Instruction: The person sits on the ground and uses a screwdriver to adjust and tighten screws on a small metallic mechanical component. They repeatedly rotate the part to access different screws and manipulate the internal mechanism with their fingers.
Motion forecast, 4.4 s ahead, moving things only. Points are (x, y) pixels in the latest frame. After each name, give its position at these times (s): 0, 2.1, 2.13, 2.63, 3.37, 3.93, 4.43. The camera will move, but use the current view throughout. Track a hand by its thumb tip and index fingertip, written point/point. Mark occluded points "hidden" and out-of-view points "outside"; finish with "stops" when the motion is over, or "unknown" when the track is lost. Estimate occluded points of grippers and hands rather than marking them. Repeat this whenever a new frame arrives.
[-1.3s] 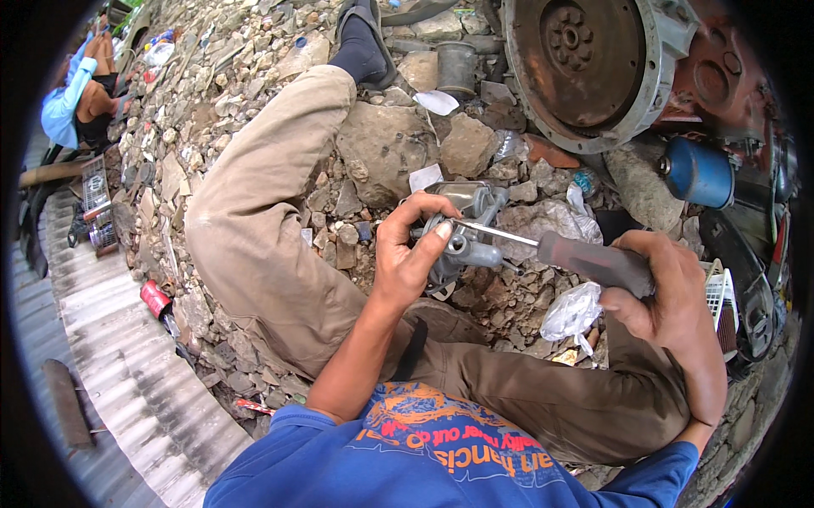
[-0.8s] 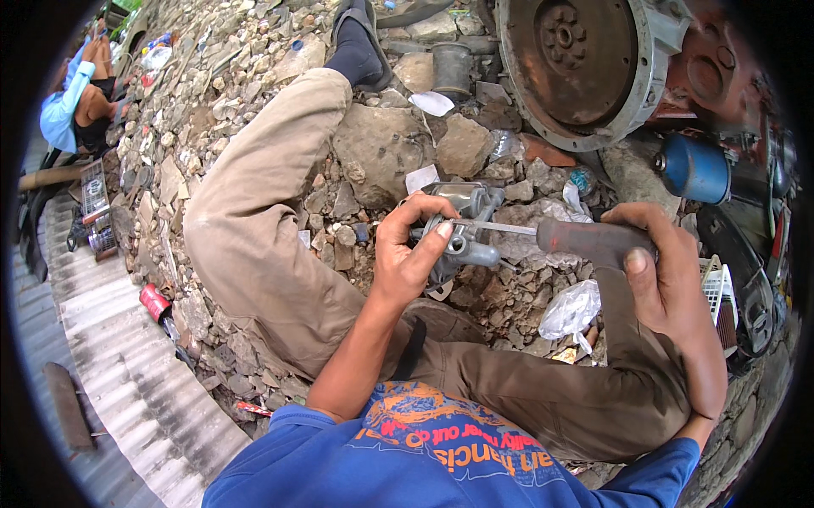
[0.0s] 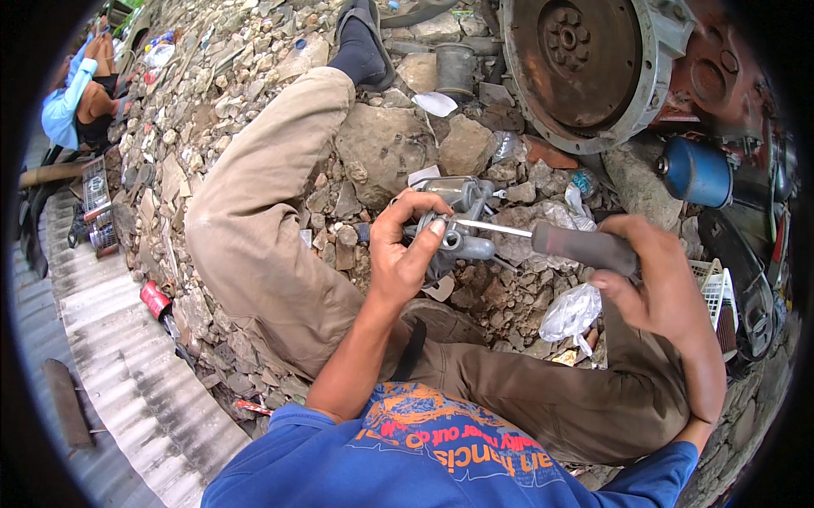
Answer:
grey metal fuel pump: (453, 229) (490, 318) (489, 317) (488, 324) (492, 325) (477, 275) (470, 279)
screwdriver with dark handle: (555, 240) hidden hidden (550, 282) (558, 288) (567, 298) hidden
left hand: (439, 228)/(441, 214) (462, 218)/(514, 256) (462, 219)/(514, 257) (473, 224)/(511, 266) (480, 216)/(523, 272) (420, 188)/(477, 227) (432, 198)/(480, 242)
right hand: (591, 281)/(608, 230) (526, 291)/(504, 268) (527, 292)/(506, 270) (517, 295)/(510, 280) (523, 305)/(516, 286) (530, 326)/(520, 243) (539, 322)/(515, 255)

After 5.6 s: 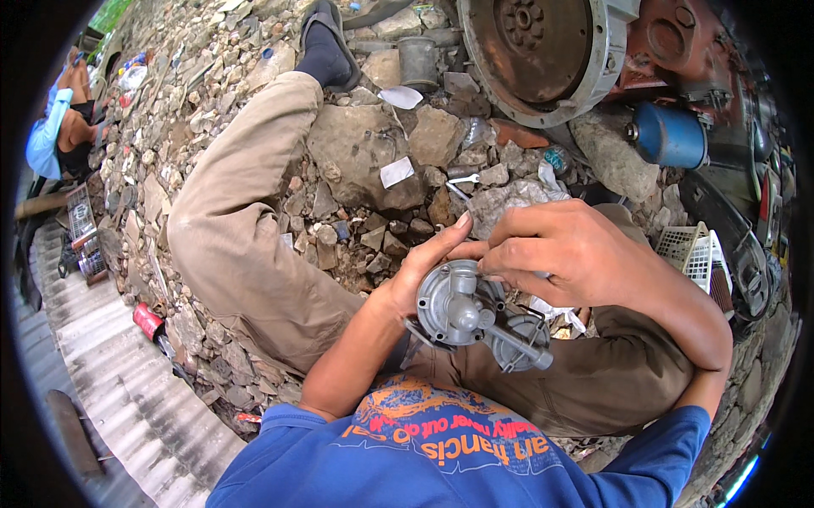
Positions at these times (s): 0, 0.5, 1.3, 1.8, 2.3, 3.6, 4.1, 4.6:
screwdriver with dark handle: hidden (539, 275) (533, 261) (527, 272) (530, 265) (530, 260) (533, 266) (540, 270)
left hand: (455, 211)/(504, 255) (456, 214)/(503, 263) (447, 205)/(493, 262) (449, 208)/(502, 263) (437, 201)/(492, 255) (455, 203)/(498, 251) (462, 209)/(503, 263) (456, 204)/(502, 262)
right hand: (508, 281)/(491, 265) (497, 292)/(488, 277) (494, 286)/(488, 271) (493, 296)/(487, 280) (486, 289)/(484, 273) (493, 286)/(486, 269) (501, 296)/(485, 278) (498, 294)/(485, 278)

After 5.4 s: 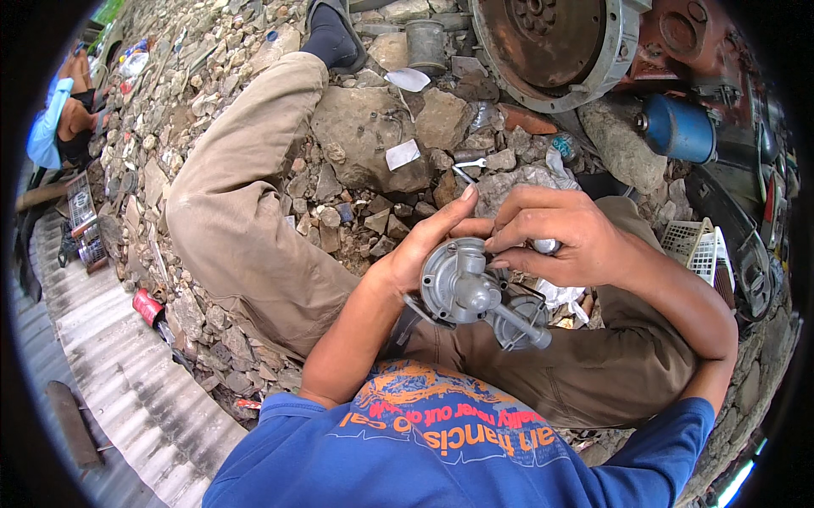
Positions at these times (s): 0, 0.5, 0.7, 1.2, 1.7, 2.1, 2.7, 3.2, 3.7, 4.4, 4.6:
grey metal fuel pump: (476, 291) (476, 292) (476, 293) (477, 276) (479, 272) (477, 278) (429, 289) (368, 294) (363, 300) (356, 302) (354, 302)
screwdriver with dark handle: (546, 245) (547, 252) (545, 244) (544, 238) (545, 239) (560, 216) (488, 213) (447, 201) (417, 193) (397, 196) (395, 198)
left hand: (461, 183)/(506, 236) (464, 184)/(507, 238) (464, 185)/(507, 236) (457, 173)/(505, 218) (454, 172)/(495, 221) (453, 178)/(496, 238) (397, 262)/(432, 256) (317, 282)/(358, 227) (313, 290)/(359, 237) (301, 294)/(348, 239) (298, 293)/(345, 239)
right hand: (506, 269)/(492, 249) (507, 274)/(495, 252) (506, 274)/(496, 250) (505, 250)/(498, 233) (507, 246)/(501, 226) (521, 223)/(521, 209) (473, 220)/(471, 209) (380, 167)/(379, 163) (368, 198)/(369, 195) (348, 195)/(354, 196) (349, 195)/(355, 196)

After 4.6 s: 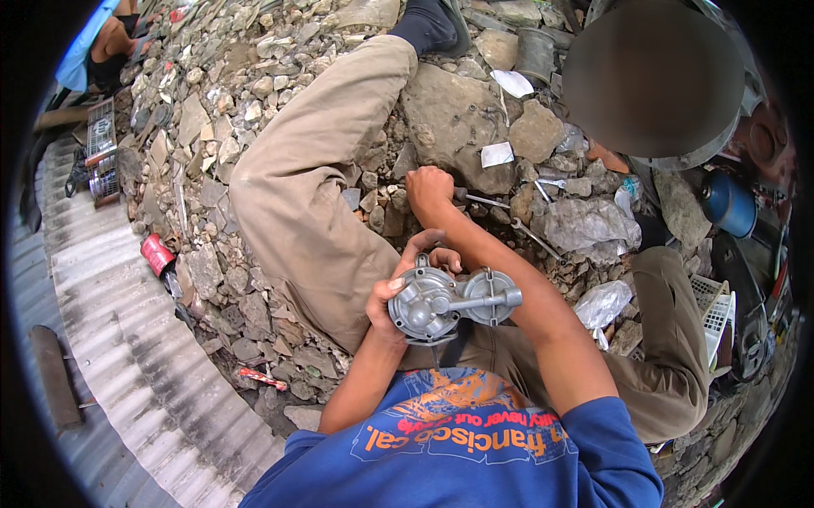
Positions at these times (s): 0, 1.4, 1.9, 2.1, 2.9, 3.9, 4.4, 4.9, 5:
grey metal fuel pump: (446, 304) (455, 304) (453, 302) (453, 301) (453, 299) (461, 275) (481, 225) (540, 183) (546, 186)
screwdriver with dark handle: (463, 194) (483, 202) (478, 197) (478, 201) (472, 200) (503, 129) (588, 181) (710, 244) (686, 235)
left hand: (390, 285)/(440, 233) (405, 286)/(453, 237) (400, 284)/(449, 234) (401, 284)/(449, 234) (400, 282)/(446, 232) (402, 253)/(454, 223) (463, 240)/(464, 182) (553, 213)/(528, 140) (557, 218)/(532, 143)
right hand: (417, 180)/(422, 182) (434, 182)/(435, 182) (431, 183)/(433, 184) (431, 185)/(433, 185) (428, 184)/(431, 184) (486, 135)/(497, 130) (570, 180)/(587, 185) (710, 166)/(700, 189) (711, 178)/(698, 195)

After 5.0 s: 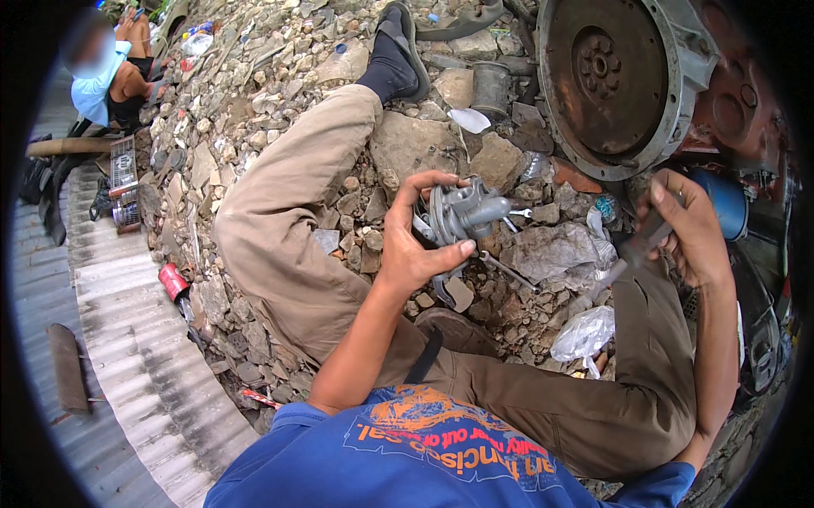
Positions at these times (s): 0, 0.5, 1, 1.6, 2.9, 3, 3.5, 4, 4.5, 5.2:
grey metal fuel pump: (460, 217) (473, 258) (475, 262) (473, 262) (473, 269) (471, 266) (471, 263) (484, 252) (481, 247) (481, 268)
screwdriver with dark handle: (636, 246) (583, 243) (575, 250) (572, 257) (568, 268) (567, 268) (567, 267) (551, 221) (563, 209) (585, 224)
left hand: (470, 246)/(450, 179) (472, 276)/(465, 223) (475, 278)/(471, 227) (475, 281)/(472, 229) (482, 288)/(482, 247) (478, 284)/(480, 244) (477, 280)/(477, 239) (467, 263)/(468, 210) (416, 246)/(459, 193) (350, 255)/(473, 212)
right hand: (656, 176)/(649, 199) (625, 219)/(617, 212) (606, 246)/(606, 226) (600, 263)/(596, 240) (589, 287)/(584, 251) (587, 285)/(581, 252) (595, 282)/(592, 252) (532, 219)/(541, 245) (524, 235)/(531, 217) (533, 278)/(549, 225)

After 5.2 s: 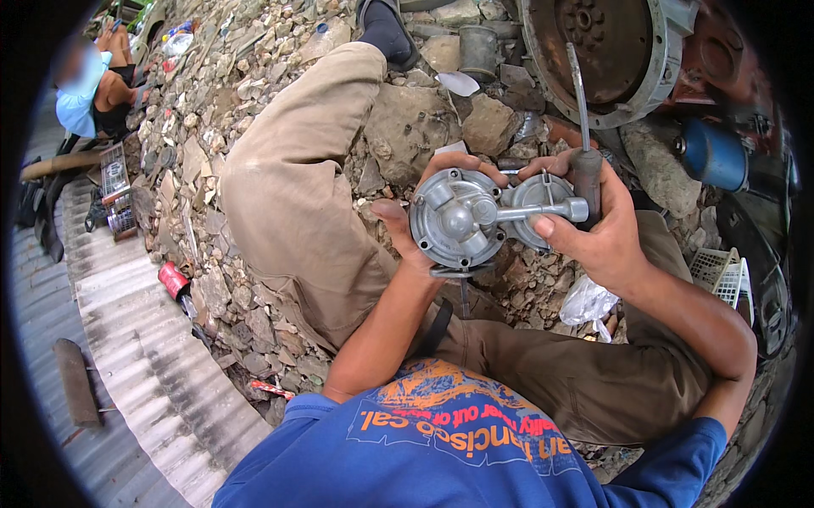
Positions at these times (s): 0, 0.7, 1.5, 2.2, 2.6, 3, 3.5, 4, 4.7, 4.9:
grey metal fuel pump: (481, 216) (474, 217) (478, 277) (471, 199) (474, 198) (478, 198) (475, 195) (468, 204) (489, 244) (489, 245)
screwdriver with dark handle: (585, 163) (582, 163) (567, 200) (589, 161) (560, 168) (566, 169) (584, 171) (579, 162) (584, 232) (583, 234)
left hand: (341, 214)/(468, 161) (351, 192)/(463, 160) (396, 254)/(483, 199) (427, 174)/(462, 177) (431, 177)/(472, 174) (432, 171)/(489, 179) (435, 174)/(478, 176) (404, 170)/(466, 173) (489, 254)/(498, 201) (492, 254)/(497, 202)
right hand: (537, 222)/(548, 168) (536, 219)/(549, 170) (536, 234)/(537, 235) (561, 164)/(545, 157) (527, 213)/(534, 164) (528, 216)/(538, 163) (541, 209)/(563, 173) (581, 195)/(579, 156) (614, 265)/(583, 206) (613, 265)/(580, 210)

